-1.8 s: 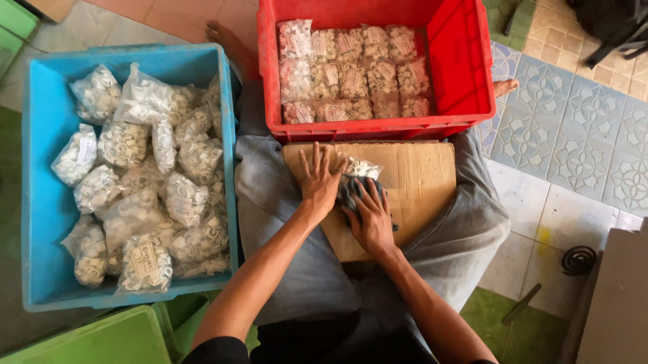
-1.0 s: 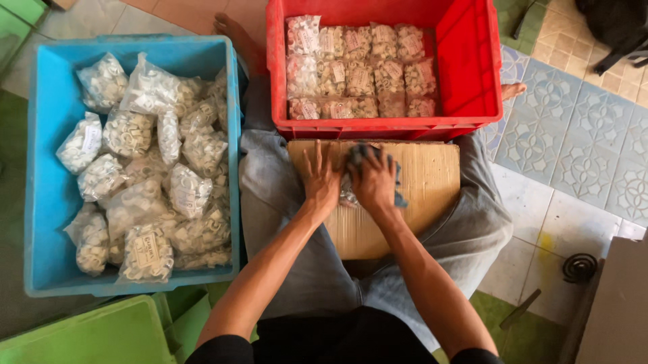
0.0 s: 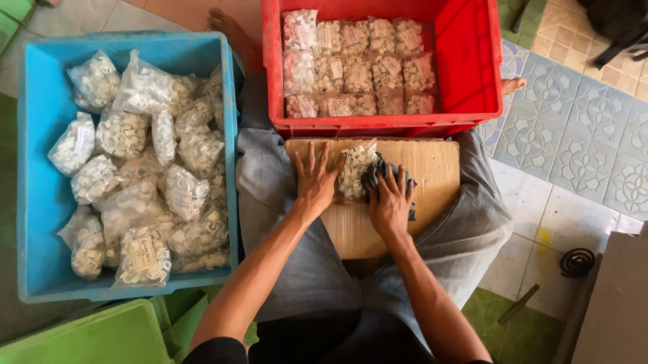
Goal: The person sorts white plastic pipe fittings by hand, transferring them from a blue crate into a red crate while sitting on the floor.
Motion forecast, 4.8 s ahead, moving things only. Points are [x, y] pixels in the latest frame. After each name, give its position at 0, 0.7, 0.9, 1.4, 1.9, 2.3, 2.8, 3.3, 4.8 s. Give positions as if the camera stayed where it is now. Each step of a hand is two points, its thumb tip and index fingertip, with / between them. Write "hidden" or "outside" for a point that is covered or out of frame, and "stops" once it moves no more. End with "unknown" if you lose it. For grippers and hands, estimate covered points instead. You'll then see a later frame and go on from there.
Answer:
dark cloth rag: [387, 180] [371, 147] [377, 180] [386, 172] [388, 171] [377, 193] [391, 176] [374, 193] [408, 189]
clear bag of white fittings: [355, 171] [354, 174] [356, 168] [365, 180] [364, 181] [365, 180] [364, 189] [356, 187] [364, 172]
left hand: [338, 192]/[344, 157] [332, 181]/[348, 154] [338, 184]/[346, 154] [357, 207]/[368, 162] [356, 202]/[360, 163] [352, 193]/[357, 164] [363, 207]/[353, 163] [355, 215]/[361, 166] [357, 191]/[355, 163]
right hand: [370, 190]/[375, 173] [360, 145]/[365, 150] [359, 190]/[366, 176] [388, 169]/[394, 158] [389, 166]/[395, 150] [376, 193]/[385, 176] [396, 157]/[401, 144] [379, 189]/[383, 167] [377, 191]/[374, 171]

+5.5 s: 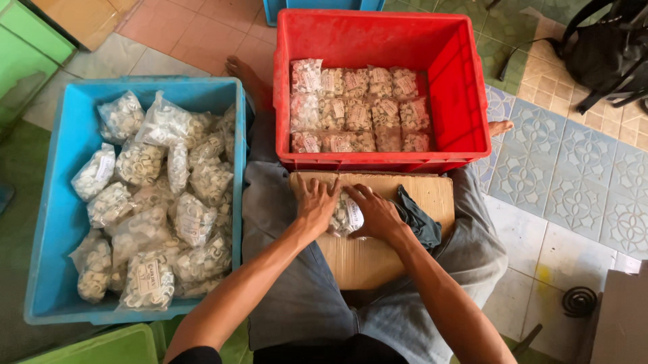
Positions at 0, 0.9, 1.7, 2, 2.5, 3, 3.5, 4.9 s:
clear bag of white fittings: [346, 213] [353, 141] [337, 79] [331, 81] [336, 84] stops
clear bag of white fittings: [193, 219] [193, 219] [193, 219] [193, 219] [193, 219] [193, 219] [193, 219] [345, 210]
left hand: [323, 219]/[340, 181] [339, 161]/[349, 111] [329, 89]/[331, 57] [326, 83]/[328, 71] [320, 74]/[325, 65] [335, 128]/[325, 120] [259, 154]/[255, 159] [337, 232]/[349, 200]
right hand: [351, 241]/[345, 187] [352, 163]/[350, 111] [338, 86]/[335, 52] [330, 91]/[326, 69] [329, 94]/[326, 70] [324, 129]/[325, 111] [268, 163]/[260, 143] [334, 229]/[355, 200]

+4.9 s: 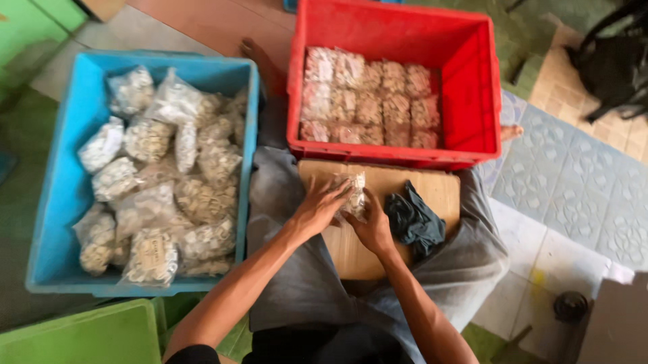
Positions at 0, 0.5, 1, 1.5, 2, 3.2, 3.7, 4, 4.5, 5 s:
dark cloth rag: [414, 219] [412, 207] [368, 182] [357, 205] [350, 225] [365, 196] [354, 200] [364, 204] [372, 191] [381, 192]
clear bag of white fittings: [351, 196] [352, 204] [350, 209] [350, 200] [356, 201] [346, 212] [345, 213] [347, 212] [351, 209] [353, 208]
left hand: [345, 217]/[358, 185] [351, 225]/[351, 182] [348, 228]/[348, 185] [345, 227]/[349, 181] [337, 208]/[350, 183] [332, 206]/[350, 188] [331, 206]/[351, 185] [335, 208]/[353, 186] [335, 209]/[351, 186] [347, 229]/[352, 186]
right hand: [341, 213]/[364, 186] [403, 213]/[407, 196] [359, 180]/[366, 166] [350, 221]/[354, 202] [345, 239]/[341, 226] [363, 199]/[367, 187] [355, 211]/[359, 198] [365, 206]/[371, 191] [374, 184]/[378, 173] [379, 187]/[385, 177]

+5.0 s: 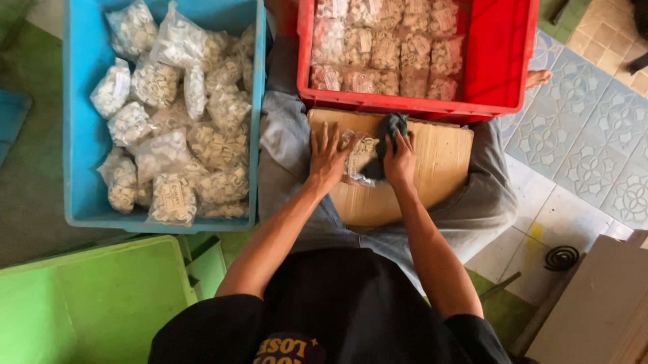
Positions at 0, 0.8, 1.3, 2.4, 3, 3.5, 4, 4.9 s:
dark cloth rag: [390, 142] [361, 167] [367, 162] [378, 175] [361, 169] [361, 168] [376, 178] [382, 136]
left hand: [352, 178]/[360, 136] [347, 186]/[358, 137] [349, 182]/[360, 139] [354, 178]/[357, 138] [346, 174]/[360, 138] [352, 159]/[360, 140] [358, 161]/[360, 128] [352, 167]/[363, 135]
right hand: [387, 137]/[394, 127] [362, 180]/[362, 168] [365, 166]/[368, 151] [378, 179]/[386, 164] [358, 171]/[361, 158] [360, 172]/[363, 157] [373, 180]/[380, 164] [379, 127]/[387, 114]

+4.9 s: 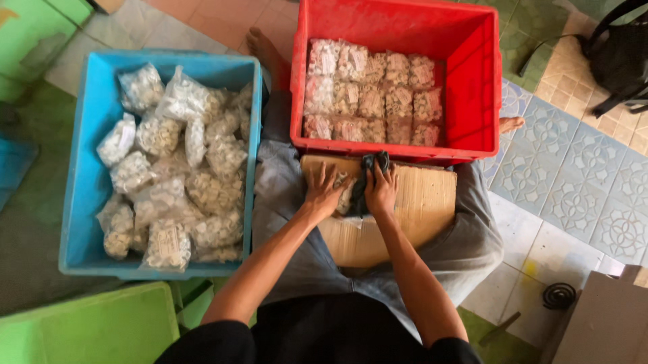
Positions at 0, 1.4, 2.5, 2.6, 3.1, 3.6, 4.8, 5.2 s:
dark cloth rag: [371, 180] [359, 217] [362, 198] [351, 219] [356, 221] [363, 206] [364, 222] [368, 195]
left hand: [343, 210]/[352, 179] [348, 216]/[351, 183] [335, 218]/[345, 179] [333, 219]/[344, 179] [333, 216]/[346, 177] [334, 203]/[353, 177] [341, 193]/[353, 179] [331, 188]/[352, 178]
right hand: [367, 172]/[375, 160] [352, 222]/[364, 205] [359, 188]/[366, 176] [342, 221]/[345, 206] [353, 222]/[365, 206] [361, 194]/[367, 185] [358, 215]/[363, 201] [355, 179]/[358, 170]

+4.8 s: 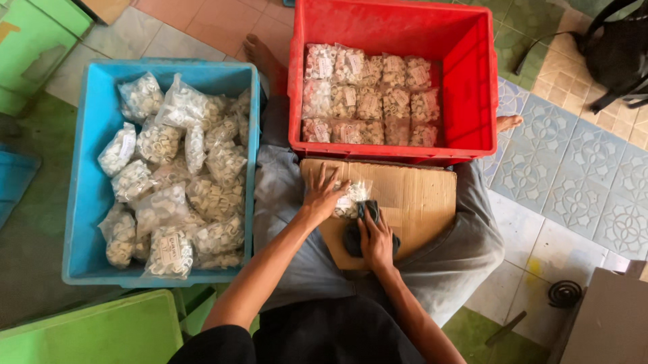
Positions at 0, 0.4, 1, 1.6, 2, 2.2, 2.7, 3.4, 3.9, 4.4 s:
dark cloth rag: [366, 229] [368, 200] [358, 213] [373, 223] [378, 228] stops
clear bag of white fittings: [351, 198] [343, 199] [336, 204] [343, 204] [339, 207] [340, 207] [340, 206] [362, 123] [351, 89] [342, 90]
left hand: [340, 200]/[352, 186] [331, 196]/[351, 185] [340, 212]/[342, 191] [339, 223]/[340, 186] [319, 227]/[336, 187] [318, 225]/[339, 187] [323, 217]/[338, 185] [351, 156]/[357, 104] [340, 110]/[346, 79] [339, 97]/[340, 89]
right hand: [358, 222]/[363, 207] [354, 186]/[357, 176] [350, 195]/[353, 181] [365, 212]/[370, 199] [343, 232]/[350, 179] [341, 236]/[342, 181] [340, 235]/[340, 184] [359, 151]/[361, 105] [353, 111]/[351, 75] [344, 109]/[339, 82]

